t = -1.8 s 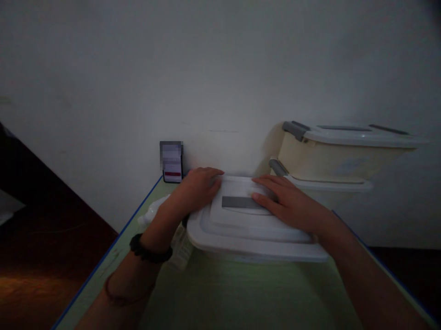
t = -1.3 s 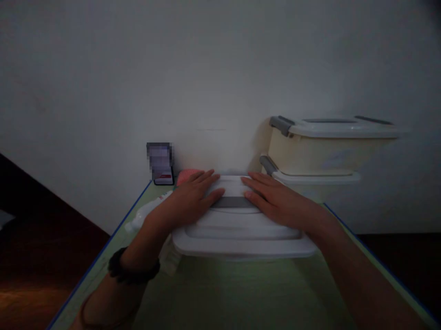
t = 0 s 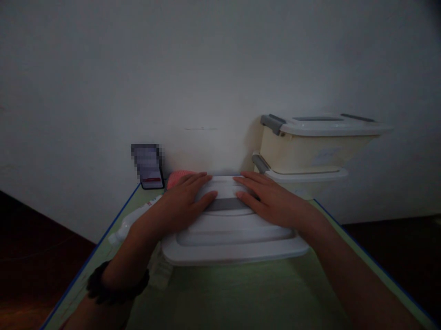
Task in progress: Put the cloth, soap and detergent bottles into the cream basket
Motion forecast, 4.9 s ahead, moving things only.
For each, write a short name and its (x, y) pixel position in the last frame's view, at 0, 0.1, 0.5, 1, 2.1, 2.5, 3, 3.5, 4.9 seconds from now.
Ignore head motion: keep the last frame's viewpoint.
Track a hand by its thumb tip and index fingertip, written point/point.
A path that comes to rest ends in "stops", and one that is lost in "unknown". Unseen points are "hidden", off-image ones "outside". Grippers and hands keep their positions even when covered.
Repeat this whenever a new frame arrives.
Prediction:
left hand: (215, 194)/(212, 177) (215, 194)/(212, 177) (215, 194)/(212, 177) (220, 197)/(220, 199) unknown

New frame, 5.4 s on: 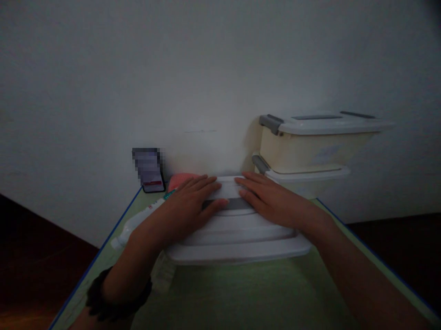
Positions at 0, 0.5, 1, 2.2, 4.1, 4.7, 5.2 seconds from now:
left hand: (224, 204)/(222, 186) (224, 207)/(221, 185) (224, 206)/(221, 185) (224, 206)/(221, 186) (185, 200)/(189, 196) (188, 198)/(189, 188) (190, 199)/(185, 173)
right hand: (241, 194)/(235, 180) (285, 195)/(278, 199) (273, 195)/(272, 200) (271, 192)/(275, 193) (266, 188)/(267, 192) (267, 187)/(268, 193) (268, 187)/(272, 196)

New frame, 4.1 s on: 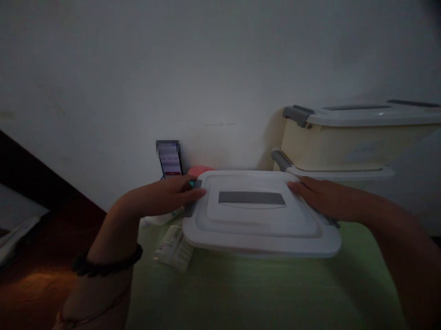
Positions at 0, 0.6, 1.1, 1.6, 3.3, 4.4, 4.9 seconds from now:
large cream lidded box with grey latches: (255, 214) (256, 214) (258, 216) (259, 215) (239, 174) (259, 127) outside
left hand: (204, 189)/(206, 186) (207, 188)/(206, 179) (208, 189)/(203, 164) (207, 190)/(210, 172) (115, 152)/(155, 135) (179, 175)/(112, 59) unknown
right hand: (287, 184)/(286, 189) (288, 183)/(288, 190) (289, 183)/(292, 193) (290, 186)/(299, 197) (318, 155)/(301, 140) unknown

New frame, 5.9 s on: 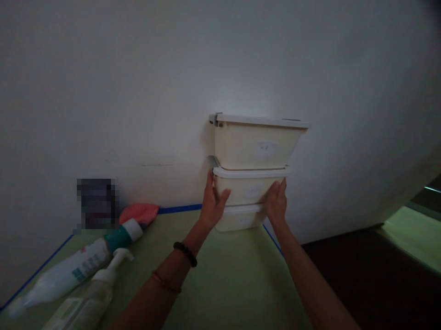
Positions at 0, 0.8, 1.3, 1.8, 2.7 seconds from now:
large cream lidded box with grey latches: (258, 143) (257, 139) (251, 136) (245, 140) (249, 139)
medium cream lidded box with grey latches: (248, 186) (249, 185) (241, 186) (237, 190) (238, 191)
small cream lidded box with grey latches: (241, 217) (242, 216) (235, 218) (231, 224) (231, 224)
left hand: (228, 190)/(213, 171) (230, 225)/(211, 202) (217, 209)/(209, 196) (220, 207)/(198, 183) (222, 199)/(206, 177)
right hand: (279, 181)/(281, 172) (275, 209)/(263, 197) (268, 211)/(257, 202) (271, 205)/(267, 193) (251, 189)/(258, 181)

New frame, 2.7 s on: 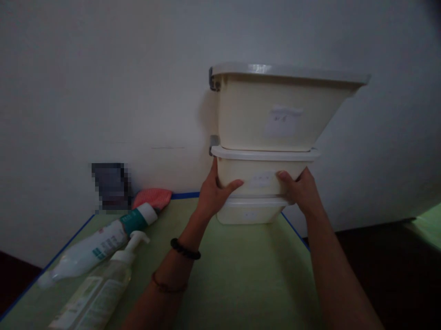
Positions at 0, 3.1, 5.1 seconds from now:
large cream lidded box with grey latches: (278, 108) (274, 108) (271, 119)
small cream lidded box with grey latches: (252, 211) (253, 212) (267, 215)
left hand: (241, 182)/(222, 158) (226, 201)/(224, 190) (224, 134)/(220, 151)
right hand: (277, 172)/(284, 163) (286, 202)/(270, 195) (336, 77)/(332, 80)

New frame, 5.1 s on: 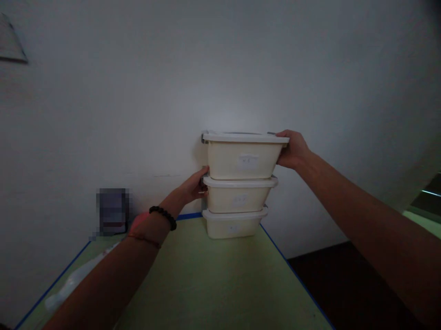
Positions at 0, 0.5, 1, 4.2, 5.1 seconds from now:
large cream lidded box with grey latches: (245, 156) (261, 114) (252, 142) (247, 190) (247, 190)
medium cream lidded box with grey latches: (238, 195) (225, 172) (180, 273) (184, 290) (180, 293)
left hand: (212, 168)/(210, 179) (187, 150)/(187, 156) (132, 232)/(137, 239) (117, 282)/(135, 260) (112, 287)/(115, 283)
right hand: (275, 137)/(274, 138) (315, 104)/(312, 104) (297, 129)/(297, 132) (223, 234)/(216, 247) (218, 246)/(216, 231)

